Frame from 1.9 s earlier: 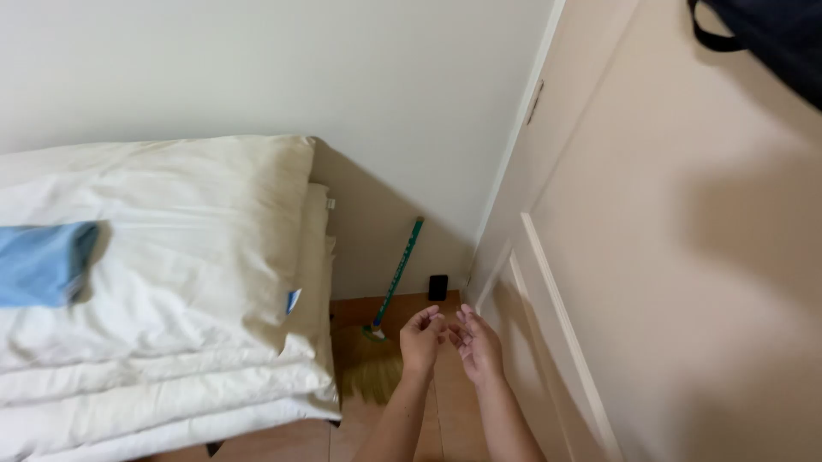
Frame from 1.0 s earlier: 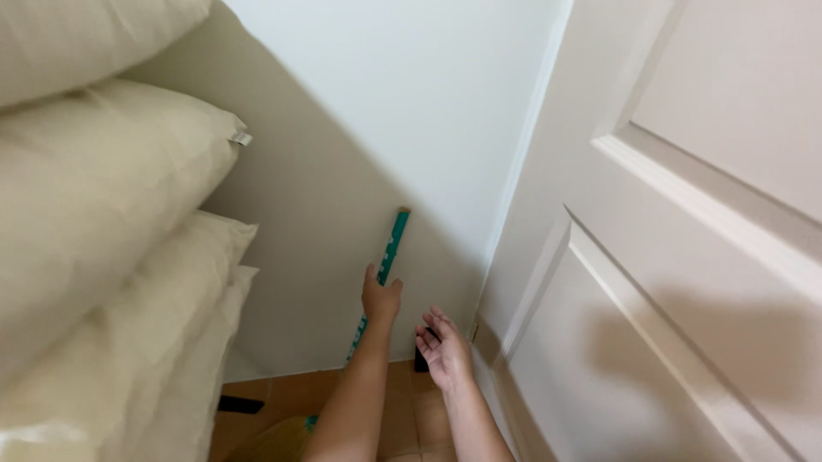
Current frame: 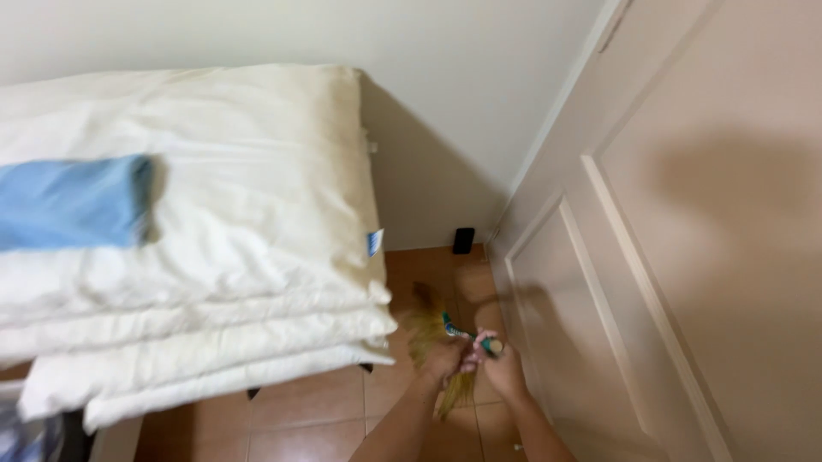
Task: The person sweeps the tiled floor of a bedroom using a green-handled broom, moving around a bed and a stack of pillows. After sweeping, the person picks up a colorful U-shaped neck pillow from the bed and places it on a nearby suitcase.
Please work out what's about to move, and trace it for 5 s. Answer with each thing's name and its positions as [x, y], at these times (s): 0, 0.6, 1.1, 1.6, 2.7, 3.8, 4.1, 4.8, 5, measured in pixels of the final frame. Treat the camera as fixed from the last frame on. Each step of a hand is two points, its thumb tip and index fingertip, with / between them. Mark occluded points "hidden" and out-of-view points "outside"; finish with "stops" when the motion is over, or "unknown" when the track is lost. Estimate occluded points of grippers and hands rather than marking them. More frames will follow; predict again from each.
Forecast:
green-handled straw broom: [455, 332] outside outside hidden hidden hidden outside hidden outside
left hand: [465, 333]/[472, 335] outside outside outside unknown
right hand: [475, 346]/[477, 344] outside outside outside unknown

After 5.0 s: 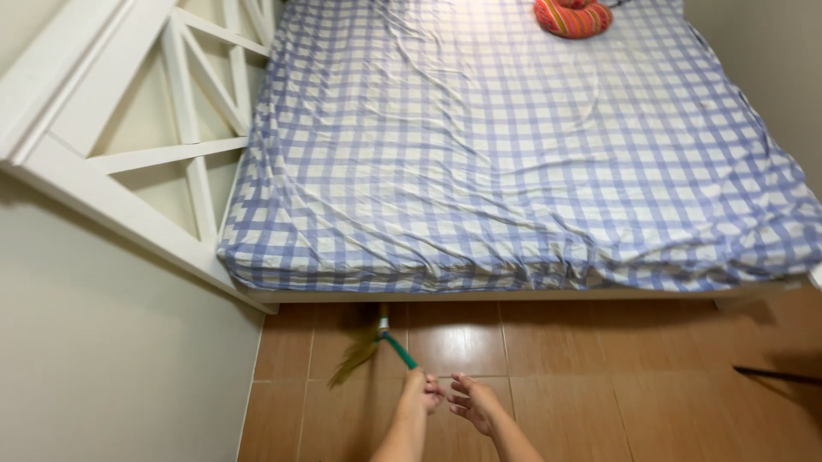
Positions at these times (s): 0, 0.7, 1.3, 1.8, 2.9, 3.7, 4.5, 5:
green-handled straw broom: [389, 338] [527, 379] [675, 431] [638, 360] [691, 338] [794, 334] outside outside
left hand: [421, 367]/[428, 371] [552, 421]/[565, 419] outside [646, 445]/[652, 460] [691, 405]/[696, 409] [800, 397]/[808, 402] outside outside
right hand: [463, 374]/[453, 374] [558, 411]/[540, 411] outside [652, 439]/[637, 443] [720, 407]/[702, 404] [799, 399]/[783, 396] outside outside

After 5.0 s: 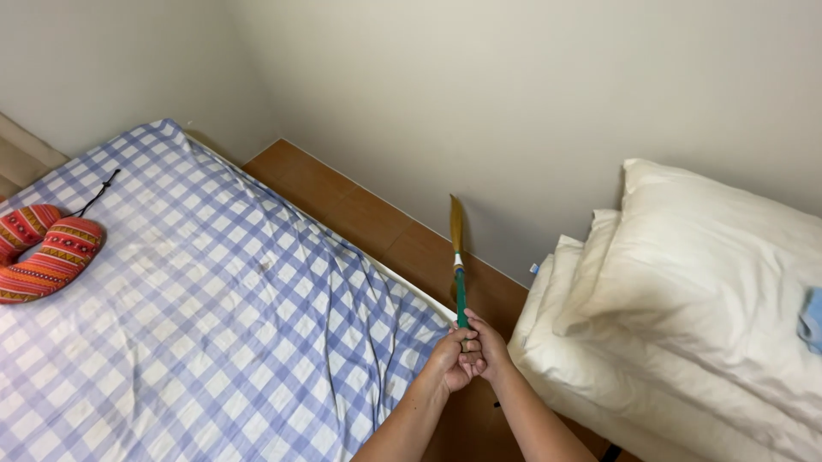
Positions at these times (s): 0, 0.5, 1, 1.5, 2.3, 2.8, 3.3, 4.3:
green-handled straw broom: [460, 275] [423, 231] [446, 199] [435, 191] [404, 142] [397, 129] [399, 140] [404, 144]
left hand: [472, 332]/[467, 334] [445, 250]/[446, 256] [466, 210]/[466, 213] [460, 190]/[462, 194] [425, 132]/[429, 133] [423, 129]/[427, 129] [411, 132]/[415, 131] [433, 139]/[437, 138]
right hand: [473, 319]/[464, 309] [444, 255]/[436, 252] [467, 213]/[457, 214] [463, 196]/[456, 199] [438, 115]/[431, 123] [435, 118]/[430, 125] [416, 135]/[410, 138] [437, 134]/[429, 139]

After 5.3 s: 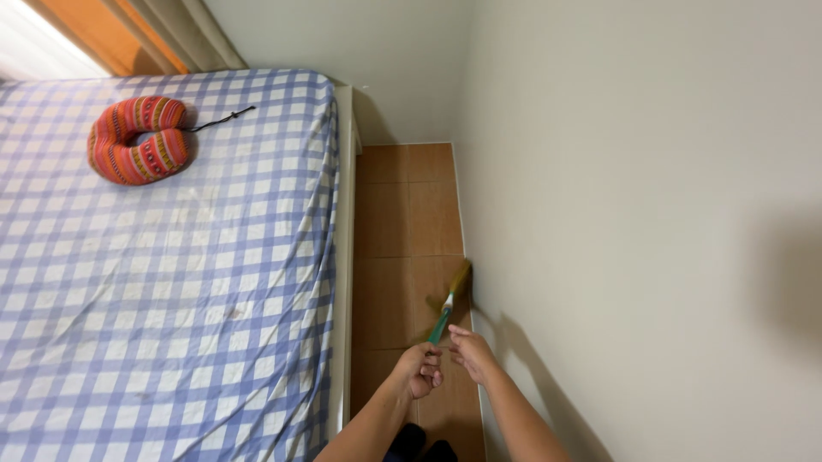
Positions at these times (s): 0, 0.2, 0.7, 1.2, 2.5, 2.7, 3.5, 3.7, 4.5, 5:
green-handled straw broom: [446, 312] [424, 261] [389, 236] [382, 156] [410, 176] [423, 216] [437, 252] [444, 288] [442, 350] [408, 342]
left hand: [437, 351]/[434, 354] [433, 326]/[432, 332] [409, 257]/[410, 263] [401, 197]/[410, 203] [422, 216]/[423, 222] [428, 255]/[425, 260] [434, 288]/[431, 292] [423, 300]/[421, 307] [432, 393]/[429, 402] [404, 405]/[404, 415]
right hand: [453, 335]/[449, 327] [435, 313]/[428, 305] [422, 260]/[416, 255] [408, 195]/[403, 191] [443, 222]/[439, 218] [447, 244]/[444, 241] [451, 308]/[449, 301] [449, 307]/[447, 301] [466, 398]/[460, 387] [442, 400]/[436, 388]

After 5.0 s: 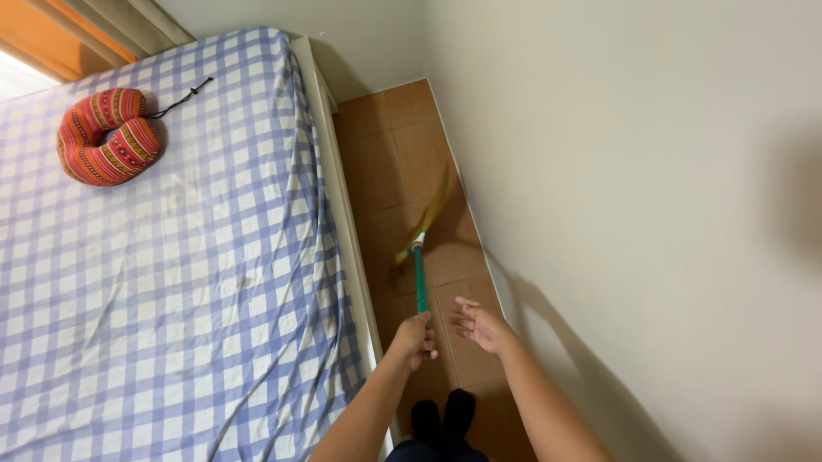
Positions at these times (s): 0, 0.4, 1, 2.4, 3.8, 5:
green-handled straw broom: [419, 255] [435, 322] [445, 329] [449, 415] [422, 419] outside
left hand: [428, 312]/[429, 321] [445, 347]/[446, 356] [462, 375]/[463, 383] outside outside outside
right hand: [464, 307]/[456, 299] [485, 314]/[478, 307] [498, 342]/[491, 333] [439, 433]/[431, 425] outside outside

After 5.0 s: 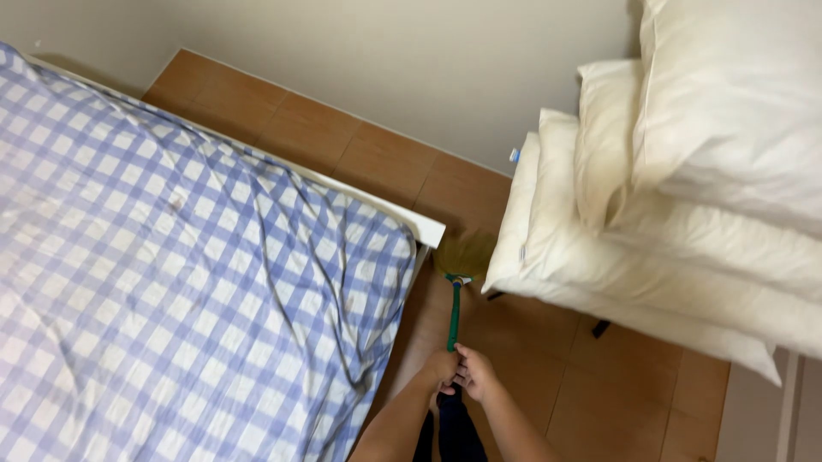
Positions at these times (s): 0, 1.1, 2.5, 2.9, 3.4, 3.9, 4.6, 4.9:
green-handled straw broom: [457, 290] [470, 454] outside outside outside outside outside outside
left hand: [462, 350]/[465, 363] outside outside outside outside outside outside outside
right hand: [461, 345]/[453, 344] outside outside outside outside outside outside outside

